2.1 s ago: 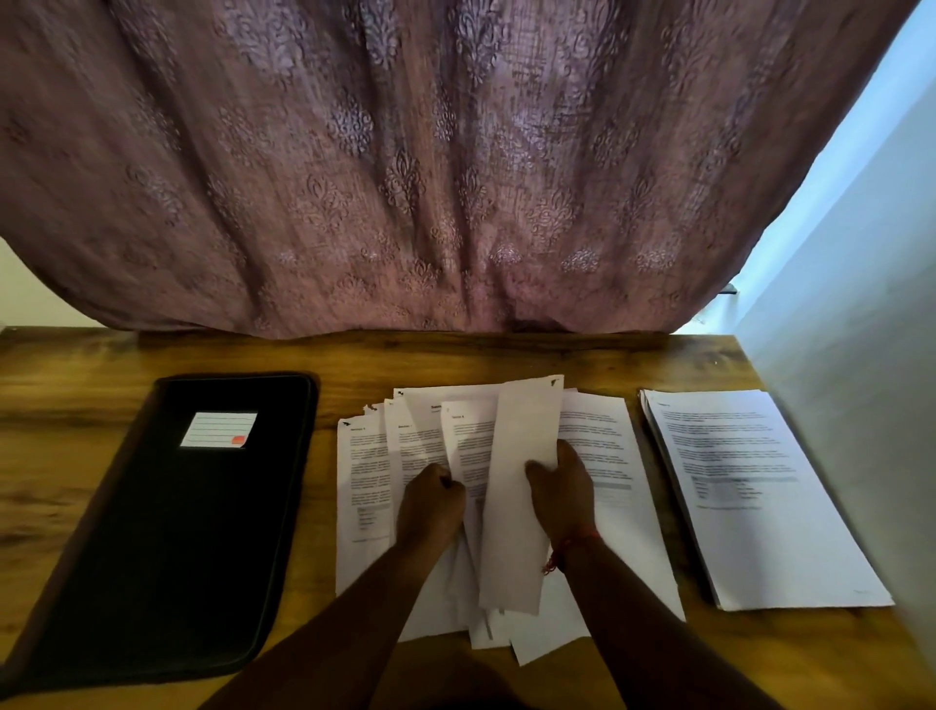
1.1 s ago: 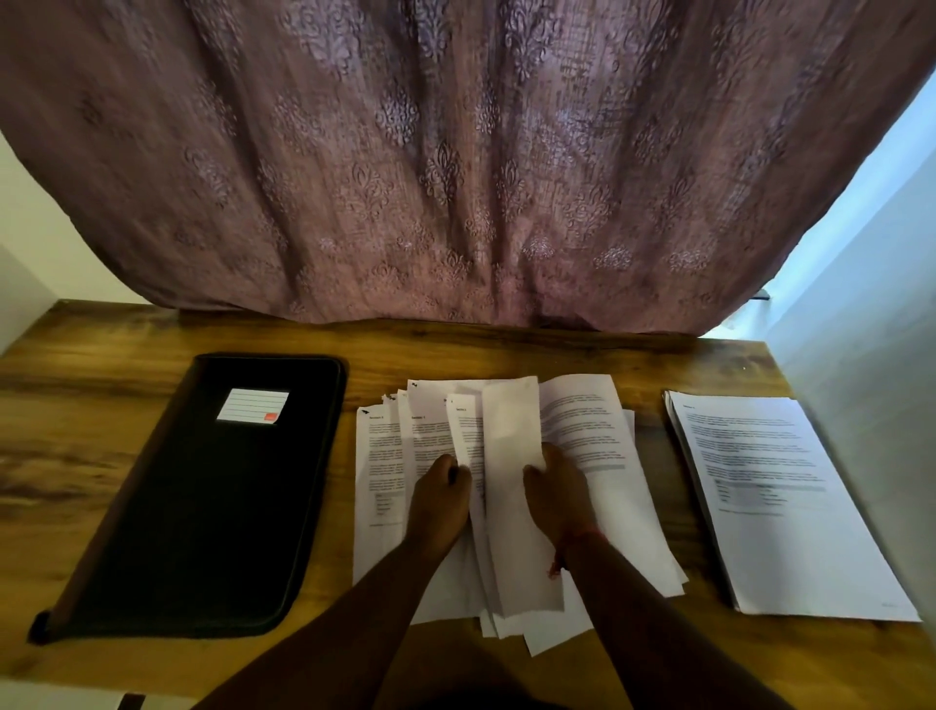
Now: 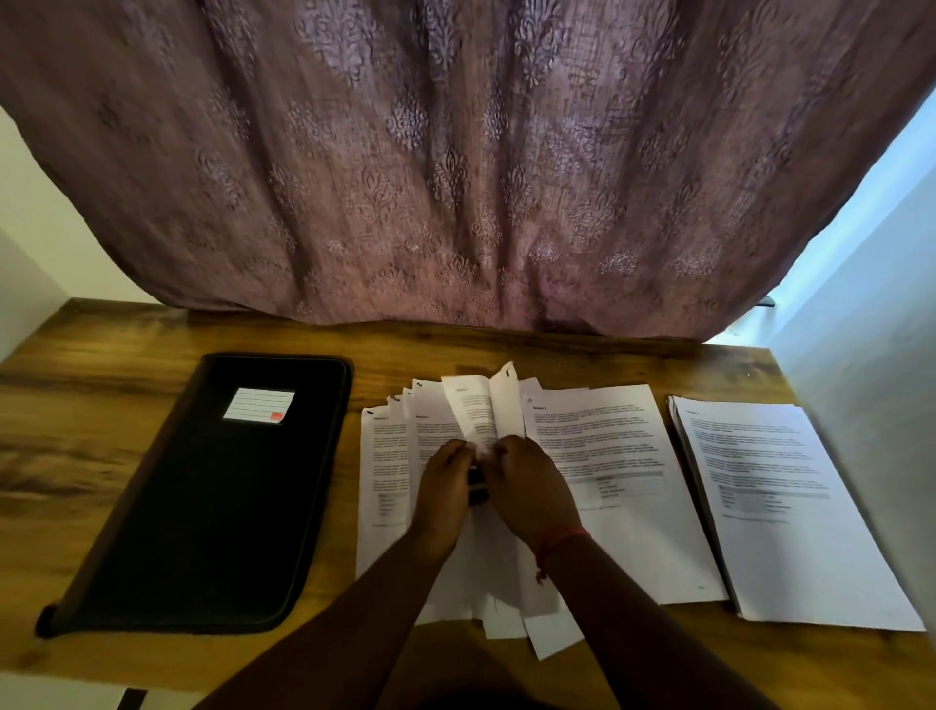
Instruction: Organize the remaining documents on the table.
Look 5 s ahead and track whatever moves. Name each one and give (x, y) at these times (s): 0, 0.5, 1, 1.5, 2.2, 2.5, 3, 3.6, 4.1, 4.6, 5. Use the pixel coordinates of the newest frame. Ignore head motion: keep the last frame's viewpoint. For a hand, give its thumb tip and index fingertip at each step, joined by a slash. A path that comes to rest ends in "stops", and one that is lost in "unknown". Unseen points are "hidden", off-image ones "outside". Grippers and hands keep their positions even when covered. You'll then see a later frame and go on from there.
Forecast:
bunch of stapled printed sheets: (534, 476) (556, 483) (552, 483) (545, 482) (545, 482) (532, 481) (465, 442) (477, 403) (445, 453) (480, 449) (471, 457)
loose pile of printed papers: (497, 520) (497, 520) (497, 520) (497, 520) (497, 520) (497, 520) (497, 520) (497, 520) (559, 531) (569, 550) (547, 569)
left hand: (469, 449)/(480, 443) (475, 469)/(478, 459) (479, 463)/(481, 454) (499, 479)/(510, 464) (524, 472)/(511, 458) (491, 447)/(486, 429) (439, 386)/(408, 336) (428, 374)/(440, 356) (397, 409)/(399, 391) (425, 409)/(431, 386) (424, 405)/(420, 390)
right hand: (478, 453)/(488, 458) (546, 464)/(547, 446) (541, 467)/(545, 444) (539, 467)/(542, 448) (539, 469)/(546, 447) (537, 447)/(542, 421) (472, 430)/(489, 361) (464, 398)/(459, 348) (619, 441)/(633, 426) (618, 456)/(622, 438) (559, 465)/(567, 435)

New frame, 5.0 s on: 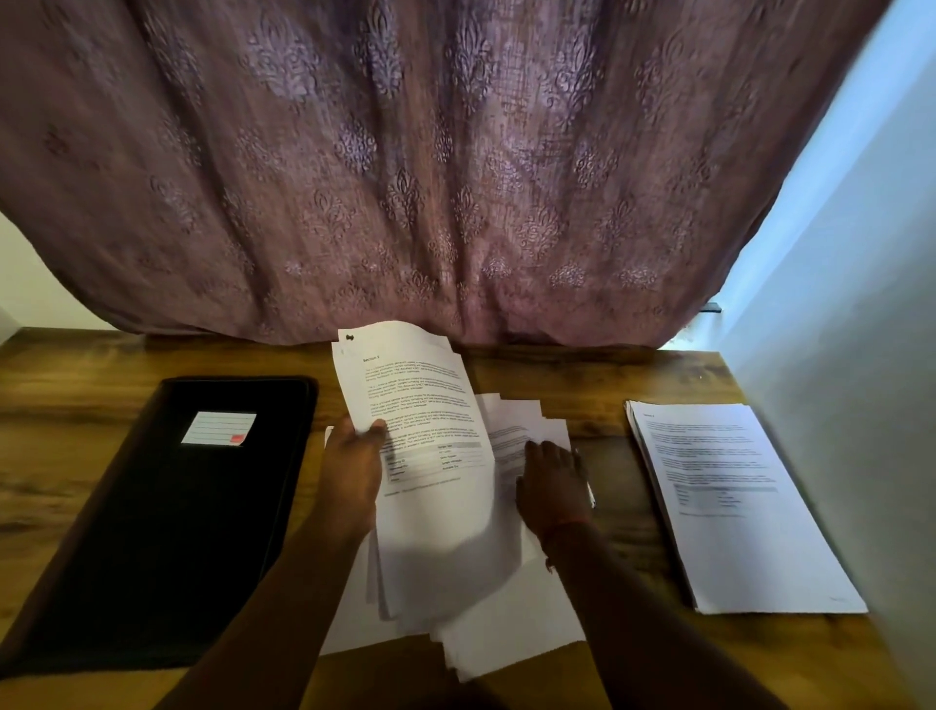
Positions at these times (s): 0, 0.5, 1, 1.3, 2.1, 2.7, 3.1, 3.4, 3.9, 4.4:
bunch of stapled printed sheets: (430, 468) (440, 470) (454, 470) (492, 437) (477, 508) (469, 504) (484, 505) (480, 507) stops
loose pile of printed papers: (512, 578) (510, 607) (453, 558) stops
silver stapler: (586, 486) (538, 467) (605, 467) stops
left hand: (381, 420)/(378, 404) (388, 416)/(384, 402) (413, 415)/(410, 407) (452, 415)/(466, 410) (422, 497)/(409, 485) (387, 468)/(394, 472) (453, 516)/(452, 486) (431, 505)/(424, 485) (428, 498)/(433, 485) (460, 506)/(449, 483)
right hand: (522, 473)/(529, 443) (551, 480)/(551, 446) (530, 428)/(539, 412) (435, 469)/(462, 416) (475, 481)/(479, 459) (468, 470)/(477, 438) (470, 494)/(472, 465) (471, 520)/(463, 497) (479, 512)/(471, 490) (438, 494)/(447, 506)

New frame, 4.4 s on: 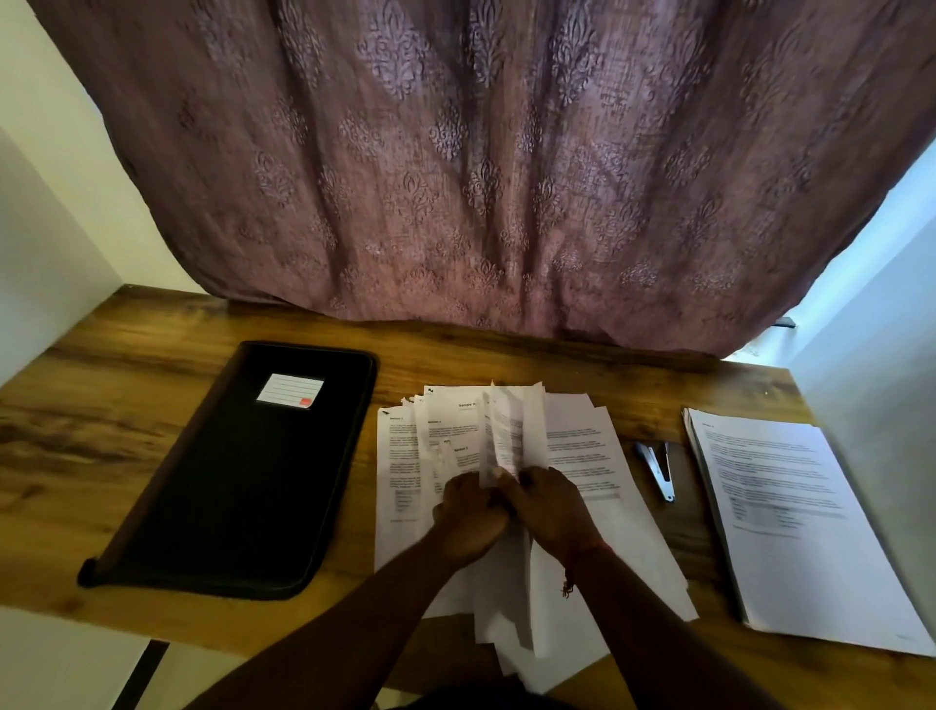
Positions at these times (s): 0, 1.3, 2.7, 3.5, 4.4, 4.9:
bunch of stapled printed sheets: (526, 490) (520, 489) (520, 488) (559, 413) (497, 462) (523, 456)
stapled printed document: hidden (475, 476) (461, 392) (483, 502) (458, 480) hidden
left hand: (511, 489)/(499, 466) (476, 472)/(487, 472) (437, 304)/(437, 329) (417, 423)/(429, 437) (452, 431)/(463, 430) (449, 453)/(451, 453)
right hand: (495, 473)/(500, 486) (514, 465)/(513, 464) (482, 439)/(499, 451) (538, 433)/(532, 419) (464, 486)/(461, 452) (491, 466)/(506, 411)

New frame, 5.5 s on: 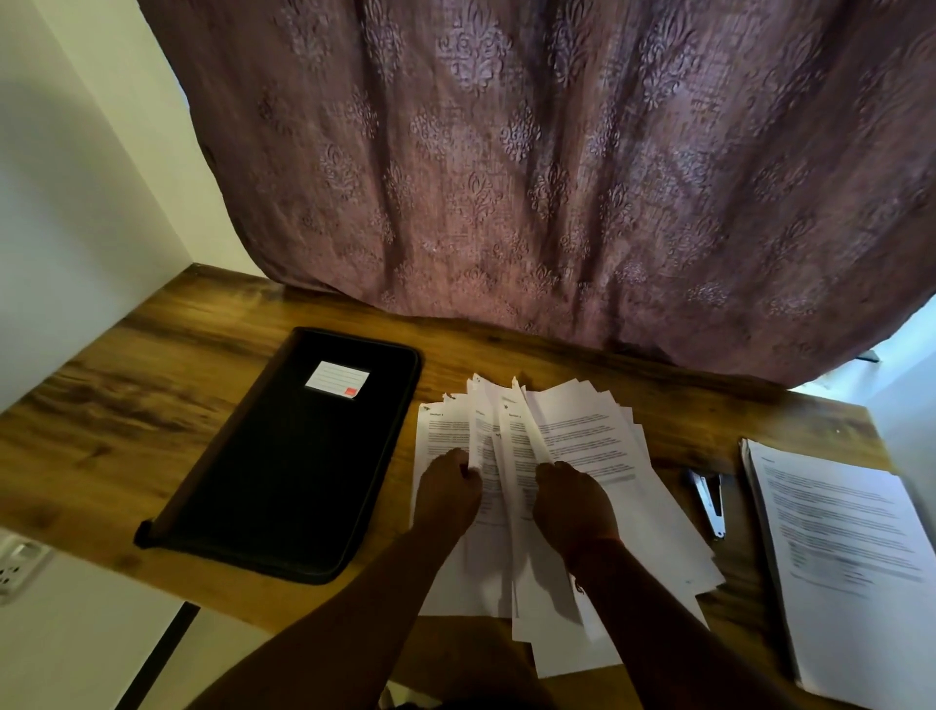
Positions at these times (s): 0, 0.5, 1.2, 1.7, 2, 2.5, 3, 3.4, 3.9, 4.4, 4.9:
bunch of stapled printed sheets: (553, 483) (558, 485) (557, 487) (553, 488) (553, 490) (565, 480) (589, 496) (585, 505) (587, 506) (560, 493) (567, 483)
left hand: (477, 467)/(473, 462) (478, 460)/(464, 457) (491, 462)/(493, 447) (490, 456)/(497, 449) (524, 477)/(518, 459) (540, 503)/(520, 459) (544, 499)/(550, 473) (525, 488)/(510, 459) (527, 471)/(516, 456) (523, 472)/(512, 466) (533, 472)/(533, 471)
right hand: (531, 486)/(536, 474) (538, 486)/(539, 474) (537, 487)/(539, 474) (535, 484)/(540, 479) (536, 484)/(541, 480) (545, 484)/(546, 481) (570, 500)/(571, 488) (571, 494)/(567, 482) (570, 493)/(564, 480) (548, 484)/(538, 475) (567, 493)/(555, 484)

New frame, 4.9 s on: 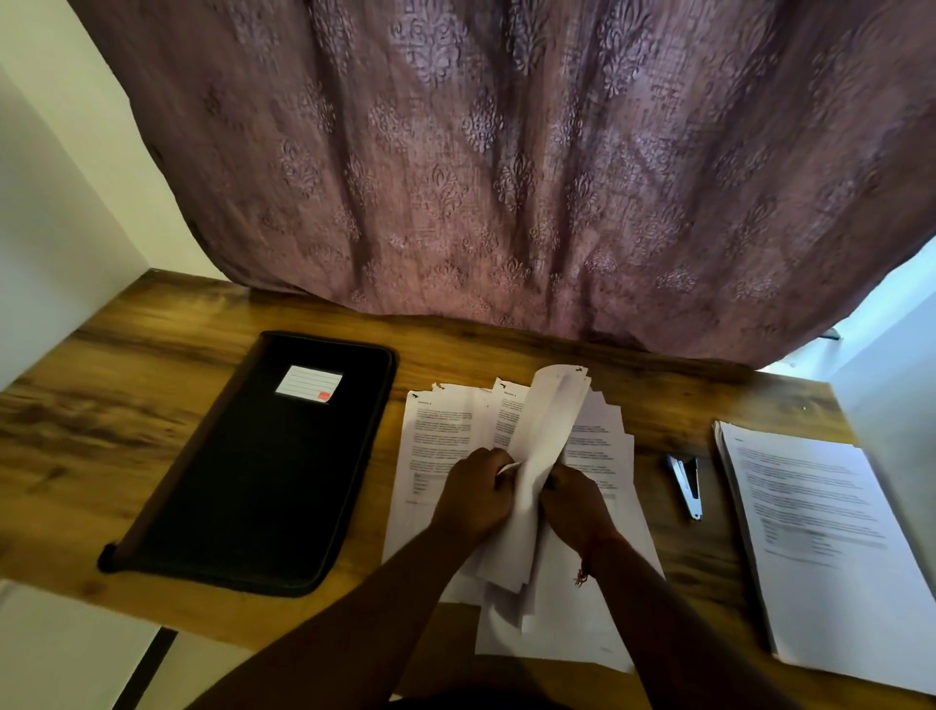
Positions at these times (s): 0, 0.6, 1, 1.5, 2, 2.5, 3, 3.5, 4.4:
bunch of stapled printed sheets: (547, 476) (544, 477) (540, 466) (542, 482) (551, 539) (610, 508) (520, 504) (526, 512) (541, 503)
stapled printed document: hidden (503, 447) (509, 436) (492, 420) (541, 332) (477, 497) (470, 507) hidden hidden
left hand: (512, 468)/(512, 466) (498, 467)/(493, 451) (514, 477)/(515, 474) (485, 435)/(478, 418) (489, 351)/(485, 317) (436, 486)/(421, 453) (461, 498)/(464, 483) (500, 517)/(510, 490) (459, 477)/(447, 457)
right hand: (547, 486)/(535, 477) (542, 481)/(529, 471) (526, 468)/(517, 461) (536, 481)/(521, 463) (547, 476)/(539, 468) (606, 476)/(633, 409) (495, 490)/(496, 427) (505, 498)/(512, 443) (540, 492)/(520, 462)

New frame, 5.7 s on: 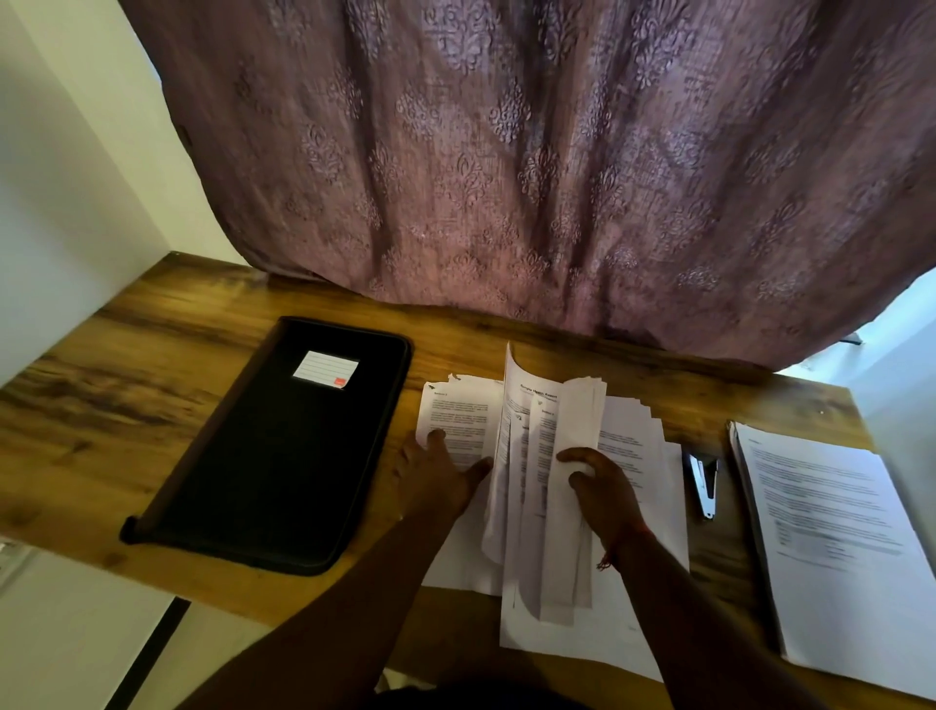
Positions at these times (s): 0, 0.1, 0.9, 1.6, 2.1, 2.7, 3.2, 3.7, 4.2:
bunch of stapled printed sheets: (573, 495) (573, 494) (572, 495) (573, 494) (575, 495) (572, 494) (627, 480) (542, 453) (525, 482)
stapled printed document: (453, 476) (452, 476) (466, 469) (456, 468) (446, 460) (486, 333) (515, 477) (482, 496) (466, 496)
left hand: (487, 455)/(438, 429) (479, 454)/(425, 431) (457, 438)/(469, 435) (469, 421)/(468, 450) (456, 440)/(459, 452) (480, 300)/(474, 309) (447, 418)/(442, 413) (429, 447)/(435, 455) (448, 445)/(462, 452)
right hand: (573, 472)/(560, 455) (574, 473)/(561, 455) (574, 473)/(560, 456) (573, 473)/(560, 455) (574, 472)/(561, 456) (564, 457)/(549, 448) (626, 446)/(641, 400) (532, 438)/(535, 402) (453, 482)/(459, 471)

